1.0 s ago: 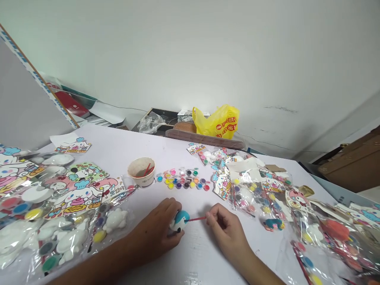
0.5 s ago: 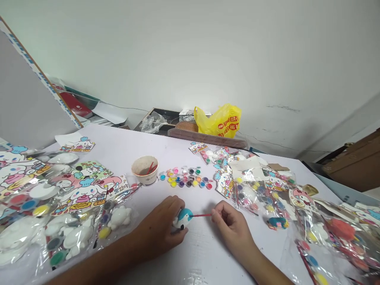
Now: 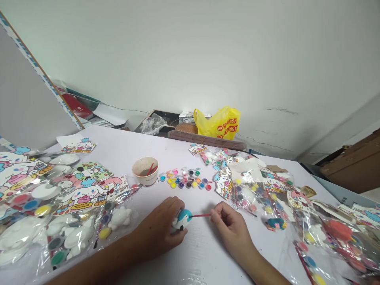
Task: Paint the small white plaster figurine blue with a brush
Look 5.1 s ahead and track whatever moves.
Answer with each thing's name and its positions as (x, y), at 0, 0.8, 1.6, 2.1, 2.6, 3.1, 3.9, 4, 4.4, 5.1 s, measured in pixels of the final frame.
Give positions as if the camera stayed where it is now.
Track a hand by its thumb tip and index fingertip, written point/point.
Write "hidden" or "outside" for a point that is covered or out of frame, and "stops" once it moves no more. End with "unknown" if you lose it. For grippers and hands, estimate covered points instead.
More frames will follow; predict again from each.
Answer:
thin red paintbrush: (203, 215) (196, 183) (166, 173) (166, 172) hidden hidden (203, 216) stops
right hand: (209, 213)/(215, 225) (202, 180)/(206, 187) (170, 170)/(172, 173) (172, 170)/(173, 174) (171, 172)/(171, 176) (172, 170)/(174, 173) (214, 215)/(217, 223) (212, 214)/(215, 223) stops

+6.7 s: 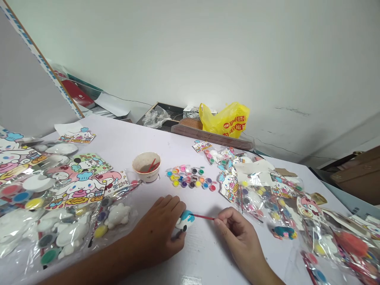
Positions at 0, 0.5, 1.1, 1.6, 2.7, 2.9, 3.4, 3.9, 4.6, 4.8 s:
right hand: (216, 218)/(218, 227) (215, 217)/(218, 227) (214, 221)/(217, 230) (213, 223)/(216, 230) (214, 222)/(217, 232) (214, 221)/(217, 231) (219, 214)/(223, 226) (221, 209)/(225, 228) (218, 212)/(219, 220) (216, 212)/(218, 220)

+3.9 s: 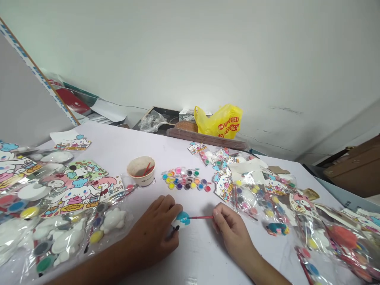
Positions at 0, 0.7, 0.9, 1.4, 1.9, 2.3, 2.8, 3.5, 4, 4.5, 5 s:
right hand: (215, 209)/(220, 228) (212, 211)/(215, 220) (210, 212)/(213, 220) (209, 213)/(211, 219) (210, 214)/(212, 221) (209, 214)/(212, 222) (208, 215)/(211, 223) (208, 215)/(210, 223) (211, 213)/(214, 220) (213, 211)/(211, 219) (212, 214)/(201, 216)

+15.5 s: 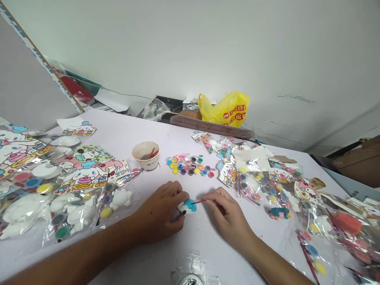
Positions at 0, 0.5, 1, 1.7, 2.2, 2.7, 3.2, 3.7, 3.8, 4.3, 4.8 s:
left hand: (177, 215)/(187, 208) (178, 215)/(188, 208) (177, 216)/(187, 209) (178, 216)/(186, 209) (179, 216)/(186, 209) (176, 222)/(187, 215) (176, 223)/(186, 215) (176, 223)/(187, 214) (176, 223)/(188, 214) (180, 220)/(186, 212) (183, 222)/(183, 211)

